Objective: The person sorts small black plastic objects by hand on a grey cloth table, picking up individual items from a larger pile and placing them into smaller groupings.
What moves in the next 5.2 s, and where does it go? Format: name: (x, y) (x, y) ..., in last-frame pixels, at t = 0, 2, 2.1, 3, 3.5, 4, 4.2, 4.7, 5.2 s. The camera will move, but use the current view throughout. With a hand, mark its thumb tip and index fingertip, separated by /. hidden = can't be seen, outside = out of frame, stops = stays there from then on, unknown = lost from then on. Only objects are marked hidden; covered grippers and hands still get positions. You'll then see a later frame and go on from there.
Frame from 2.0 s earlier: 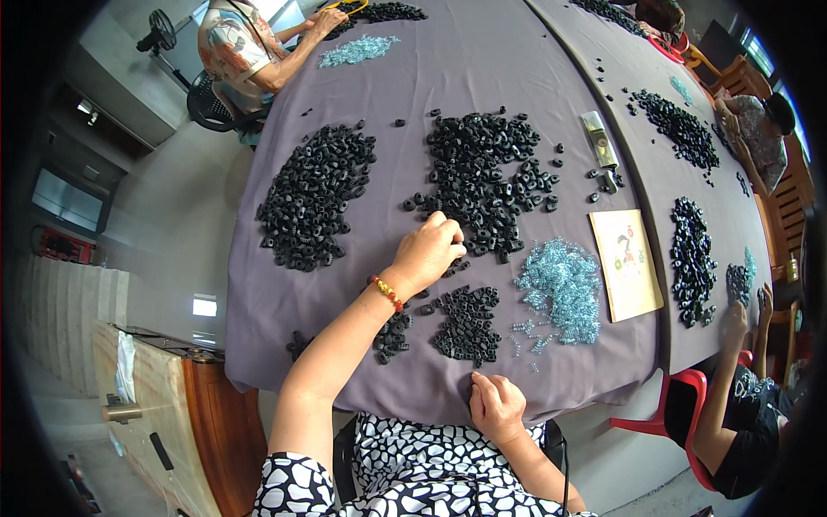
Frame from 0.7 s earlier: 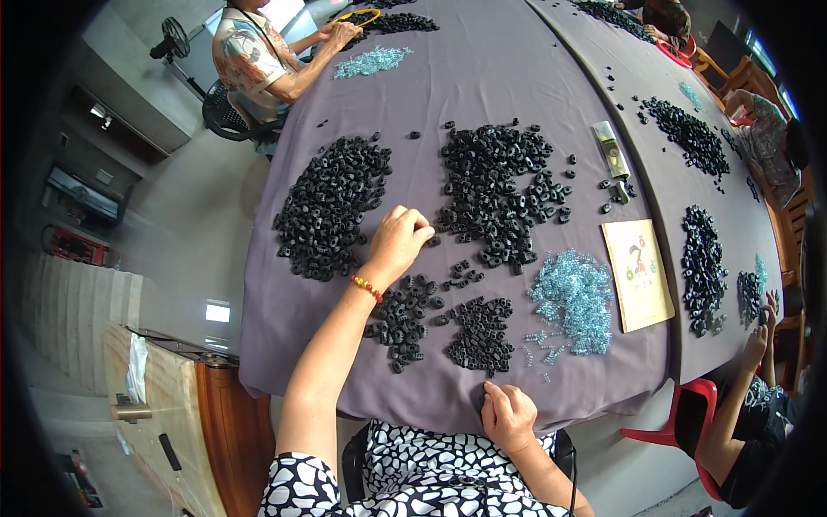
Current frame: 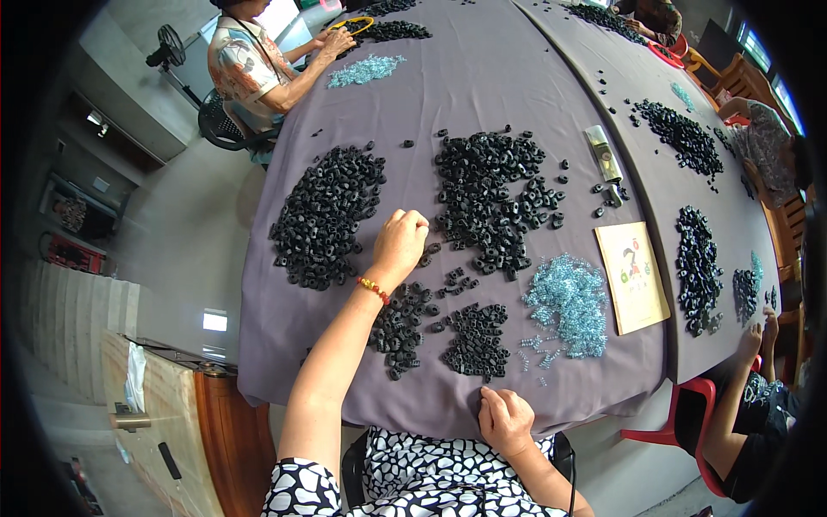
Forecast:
left hand: (428, 227)/(423, 226) (457, 261)/(457, 253) (460, 252)/(461, 242) (487, 276)/(485, 268) (505, 279)/(501, 270) (501, 284)/(499, 279) (487, 273)/(486, 269) (425, 300)/(421, 292) (433, 316)/(427, 312)

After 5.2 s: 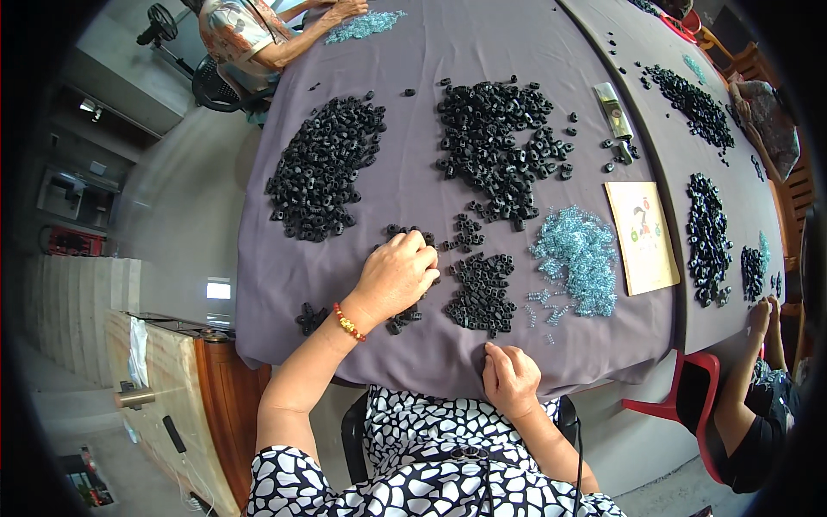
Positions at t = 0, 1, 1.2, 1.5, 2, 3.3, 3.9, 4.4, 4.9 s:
left hand: (434, 267)/(428, 263) (467, 200)/(473, 196) (476, 217)/(483, 214) (481, 216)/(480, 213) (480, 214)/(475, 210) (424, 265)/(426, 258) (432, 271)/(424, 268) (425, 324)/(420, 321) (418, 229)/(418, 225)

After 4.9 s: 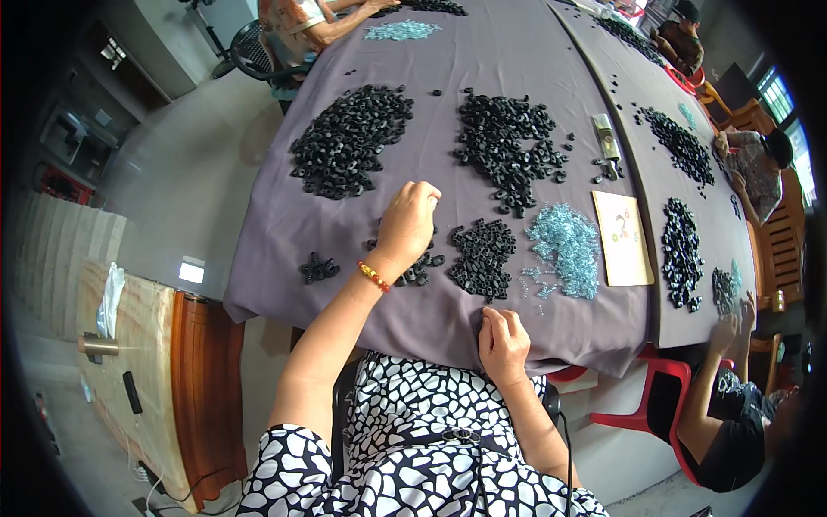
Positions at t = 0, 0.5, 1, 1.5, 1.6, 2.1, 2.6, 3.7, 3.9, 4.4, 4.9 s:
left hand: (437, 196)/(436, 194) (461, 294)/(462, 287) (451, 314)/(461, 300) (472, 311)/(479, 308) (473, 314)/(479, 310) (472, 325)/(475, 311) (472, 318)/(477, 310) (469, 322)/(475, 316) stops
right hand: (488, 316)/(489, 306) (496, 322)/(496, 307) (488, 331)/(482, 305) (537, 319)/(541, 305) (544, 316)/(549, 305) (536, 311)/(540, 309) (482, 327)/(483, 319) (479, 328)/(482, 316) (478, 329)/(479, 312) (480, 326)/(483, 314) (497, 312)/(500, 301)

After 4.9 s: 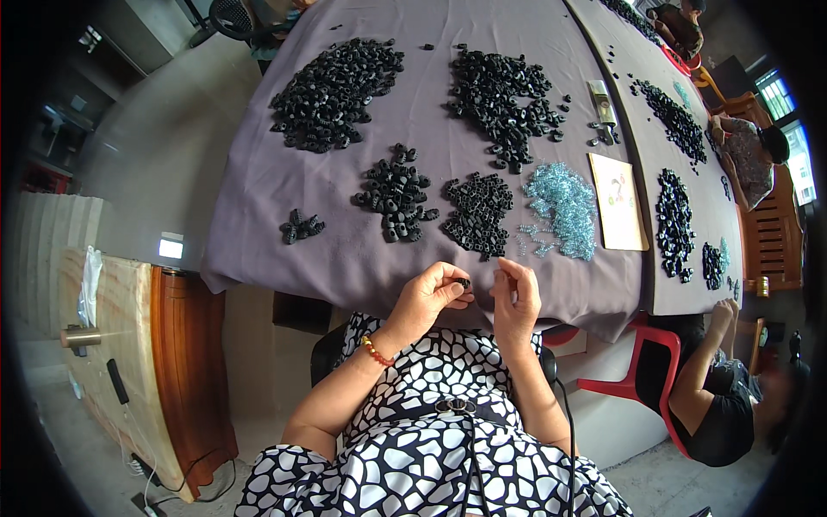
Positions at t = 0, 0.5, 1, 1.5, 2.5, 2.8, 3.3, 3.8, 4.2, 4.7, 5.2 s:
small black plastic insert: hidden hidden (490, 274) (481, 279) (469, 284) hidden hidden hidden hidden hidden hidden
right hand: (493, 271)/(496, 259) (483, 259)/(491, 249) (487, 274)/(495, 259) (489, 274)/(480, 268) (476, 275)/(468, 281) (474, 275)/(469, 280) (471, 274)/(475, 279) (473, 272)/(472, 279) (471, 276)/(470, 289) (473, 275)/(470, 295) (472, 279)/(478, 296)

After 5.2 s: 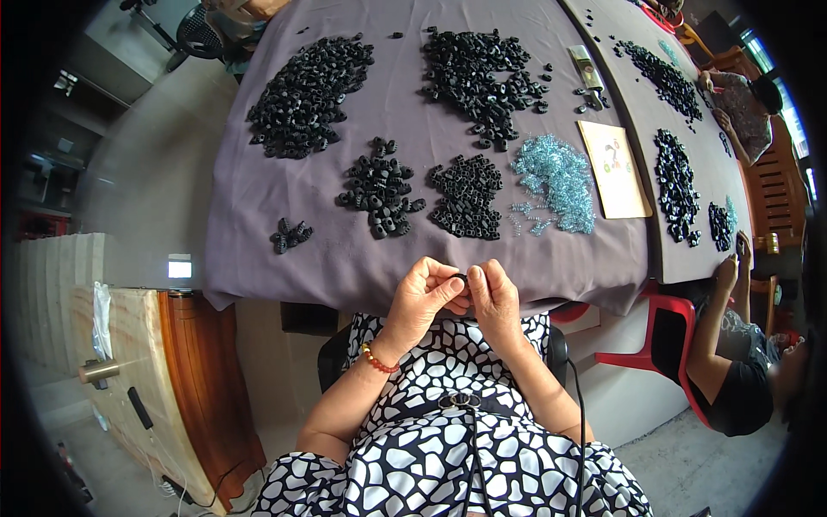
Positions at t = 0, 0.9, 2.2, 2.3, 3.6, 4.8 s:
left hand: (457, 276)/(455, 271) (459, 273)/(458, 271) (451, 260)/(453, 260) (452, 260)/(453, 261) (454, 262)/(453, 260) (422, 200)/(418, 198)
right hand: (469, 266)/(477, 283) (474, 265)/(478, 282) (457, 278)/(467, 255) (457, 278)/(468, 255) (459, 281)/(467, 263) (482, 259)/(481, 252)

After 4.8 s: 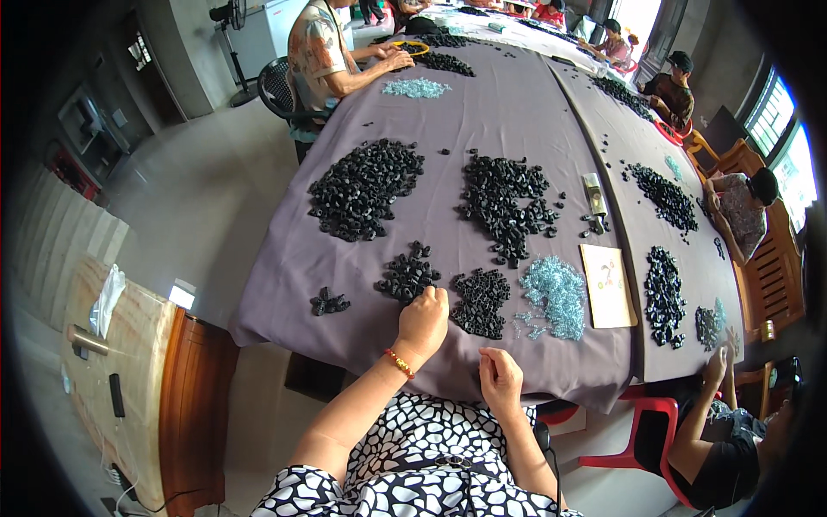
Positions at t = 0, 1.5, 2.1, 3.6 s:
left hand: (442, 300)/(438, 298) (464, 354)/(461, 351) (465, 351)/(462, 347) (454, 343)/(467, 344)
right hand: (484, 355)/(484, 349) (523, 339)/(527, 329) (516, 326)/(526, 332) (495, 345)/(495, 339)

